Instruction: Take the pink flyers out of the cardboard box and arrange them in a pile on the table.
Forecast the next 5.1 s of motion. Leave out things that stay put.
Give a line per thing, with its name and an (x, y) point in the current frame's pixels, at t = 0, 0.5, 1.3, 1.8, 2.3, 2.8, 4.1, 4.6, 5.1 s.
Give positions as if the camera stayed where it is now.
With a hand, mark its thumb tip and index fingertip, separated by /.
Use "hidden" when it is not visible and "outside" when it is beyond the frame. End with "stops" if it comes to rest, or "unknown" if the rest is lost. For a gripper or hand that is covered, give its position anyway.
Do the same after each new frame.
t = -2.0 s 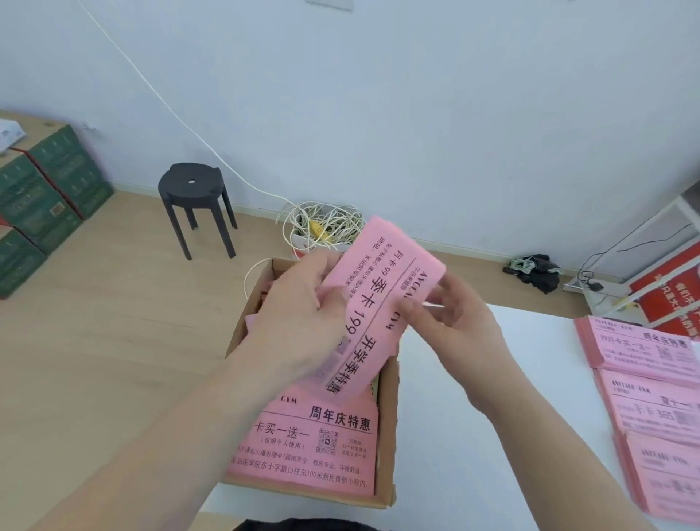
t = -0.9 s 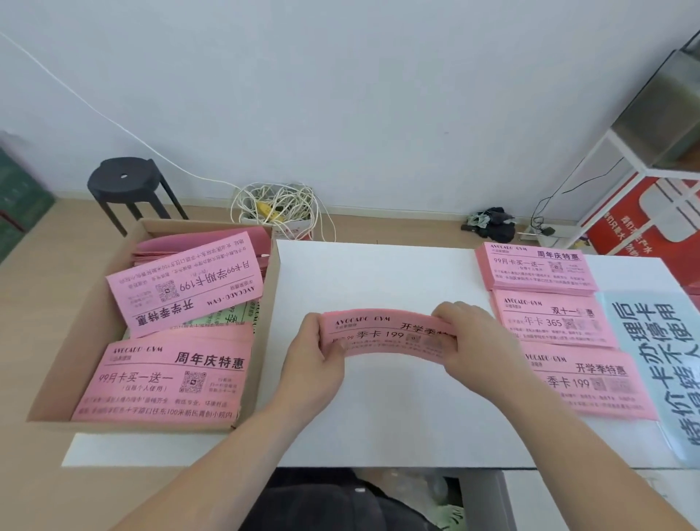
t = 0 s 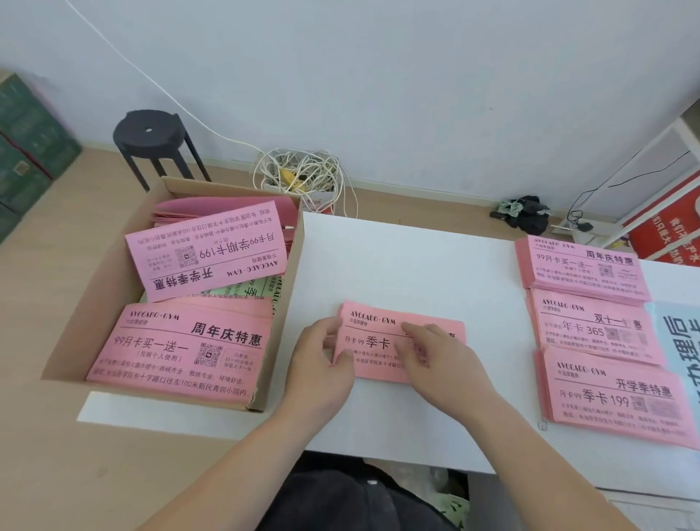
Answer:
stack of pink 季卡199 flyers: (400, 345) (396, 351) (393, 344) (393, 341) (397, 346) (415, 347) (427, 322) (425, 315) (449, 309)
left hand: (341, 349)/(341, 318) (341, 364)/(354, 345) (333, 374)/(342, 339) (357, 348)/(357, 327) (340, 342)/(325, 325) (375, 364)/(378, 325) (353, 326)/(375, 296) (354, 322)/(365, 282) (376, 307)/(380, 273)
right hand: (401, 339)/(402, 322) (415, 331)/(431, 361) (400, 328)/(420, 362) (402, 320)/(419, 365) (411, 364)/(390, 335) (433, 352)/(423, 318) (463, 329)/(459, 293) (474, 328)/(464, 294) (500, 329)/(498, 273)

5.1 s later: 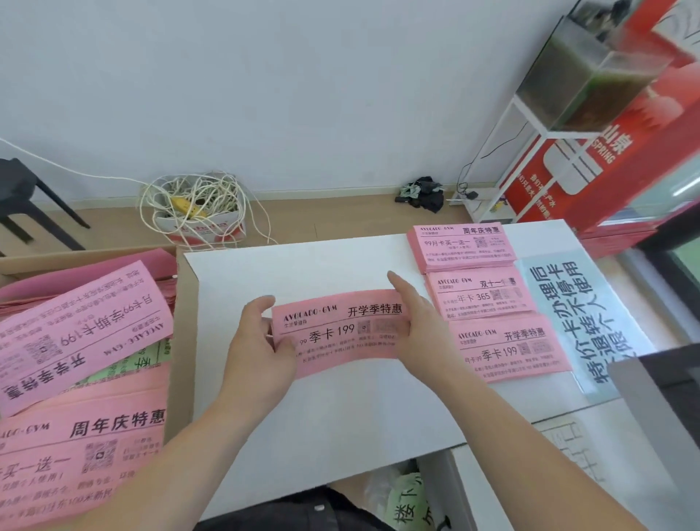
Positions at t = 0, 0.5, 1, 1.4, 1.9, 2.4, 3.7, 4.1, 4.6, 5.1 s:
stack of pink 季卡199 flyers: (342, 331) (377, 329) (489, 345) (505, 349) (505, 347) (508, 347) (464, 350) stops
bunch of pink 周年庆特惠 flyers: (66, 460) (66, 460) hidden hidden hidden hidden (110, 445) (81, 455) (73, 461) (67, 512)
single pink 学期卡199 flyer: (71, 337) (71, 337) (71, 337) (71, 337) (71, 337) (71, 337) (71, 337) (50, 342) (72, 334) (72, 334)
left hand: (285, 339)/(281, 303) (326, 334)/(325, 315) (439, 351)/(443, 332) (463, 342)/(446, 320) (482, 383)/(472, 331) (480, 385)/(462, 338) (27, 434)/(66, 384) outside/(6, 394) outside outside
right hand: (403, 324)/(390, 274) (444, 310)/(437, 295) (550, 327)/(540, 308) (548, 335)/(558, 314) (516, 387)/(535, 309) (516, 390)/(534, 307) (130, 376)/(117, 374) (66, 414)/(58, 394) (70, 430)/(51, 402) (5, 405)/(31, 430)

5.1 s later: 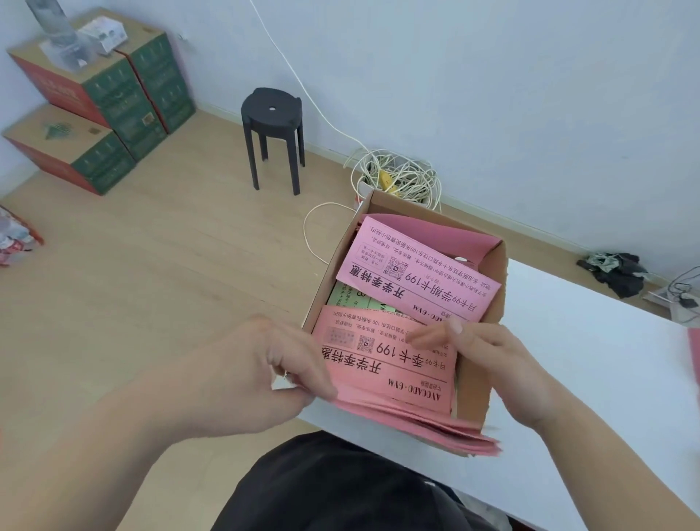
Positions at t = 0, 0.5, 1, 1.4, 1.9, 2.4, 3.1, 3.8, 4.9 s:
bunch of pink 周年庆特惠 flyers: (399, 416) (391, 377) (396, 393) (389, 372) (384, 368) (474, 305) (540, 415) stops
bunch of pink 学期卡199 flyers: hidden hidden hidden hidden hidden (385, 373) (427, 394) (422, 395) (405, 323)
left hand: (307, 387)/(336, 396) (333, 336)/(361, 322) (321, 363)/(344, 366) (309, 334)/(349, 324) (336, 327)/(350, 327) (408, 255)/(425, 255) (426, 368)/(447, 350) (418, 321)/(421, 326) (390, 274)/(395, 261)
right hand: (438, 323)/(419, 345) (427, 343)/(414, 327) (411, 337)/(395, 335) (413, 342)/(400, 342) (400, 348)/(395, 327) (511, 270)/(492, 254) (575, 376)/(560, 342) (489, 339)/(496, 287) (469, 324)/(462, 315)

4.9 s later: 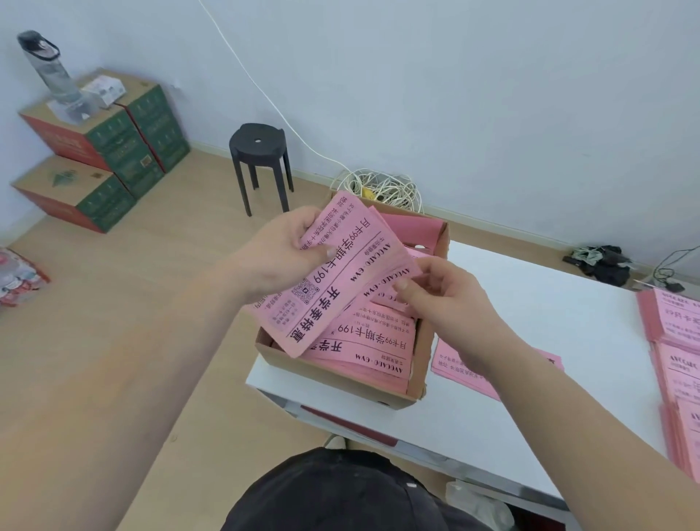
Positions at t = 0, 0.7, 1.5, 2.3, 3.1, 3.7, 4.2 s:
bunch of pink 学期卡199 flyers: (334, 274) (504, 276) (564, 364) (586, 397) (597, 383) (590, 322) (591, 322)
left hand: (334, 248)/(337, 237) (481, 253)/(479, 218) (488, 321)/(509, 321) (596, 444)/(571, 375) (533, 360)/(541, 347) (533, 307)/(538, 307) (542, 311)/(548, 299)
right hand: (400, 281)/(395, 275) (518, 254)/(501, 239) (607, 349)/(578, 332) (591, 374)/(564, 359) (640, 363)/(615, 350) (645, 334)/(647, 324) (650, 353)/(652, 327)

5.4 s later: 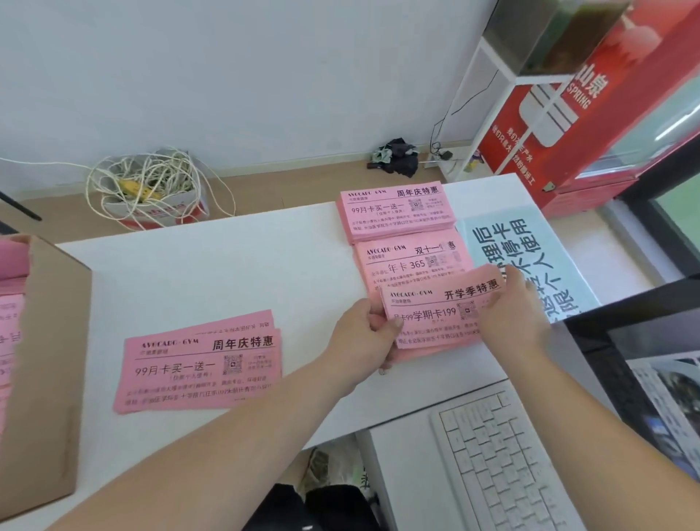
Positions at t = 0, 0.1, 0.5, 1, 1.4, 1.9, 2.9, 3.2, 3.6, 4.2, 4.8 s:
bunch of pink 周年庆特惠 flyers: (199, 366) (199, 366) (199, 366) (208, 373) (217, 377) (253, 312) (380, 205) (398, 213) (398, 214) (394, 216) (399, 213)
left hand: (397, 320)/(395, 318) (395, 329)/(394, 316) (260, 338)/(270, 315) (156, 406)/(175, 336) (139, 363)/(166, 353) (182, 321)/(187, 313) (313, 193)/(323, 196) (346, 202)/(344, 209) (370, 224)/(355, 193) (370, 227)/(359, 206) (402, 342)/(383, 315)
right hand: (492, 302)/(507, 269) (483, 307)/(502, 272) (311, 336)/(302, 311) (243, 379)/(254, 294) (269, 342)/(266, 341) (307, 310)/(298, 297) (423, 191)/(417, 170) (443, 192)/(440, 174) (405, 228)/(427, 176) (428, 232)/(423, 180) (454, 272)/(495, 271)

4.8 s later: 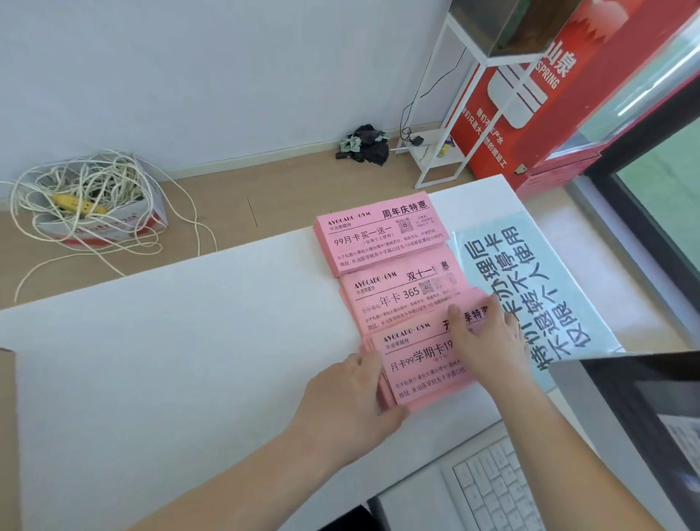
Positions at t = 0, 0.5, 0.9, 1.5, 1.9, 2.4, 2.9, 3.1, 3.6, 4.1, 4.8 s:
bunch of pink 学期卡199 flyers: (437, 350) (435, 352) (432, 360) (430, 357) (429, 360) (441, 352) (452, 339) stops
left hand: (407, 403)/(382, 368) (413, 408)/(391, 381) (427, 416)/(391, 363) (414, 411)/(397, 317) (416, 408)/(394, 319) (367, 398)/(370, 370) (306, 383)/(313, 356) (186, 395)/(200, 374) outside outside outside
right hand: (454, 306)/(495, 296) (454, 406)/(470, 297) (461, 394)/(457, 277) (459, 392)/(425, 291) (454, 394)/(424, 296) (403, 420)/(365, 320) (325, 404)/(311, 319) (205, 380)/(214, 340) outside outside outside

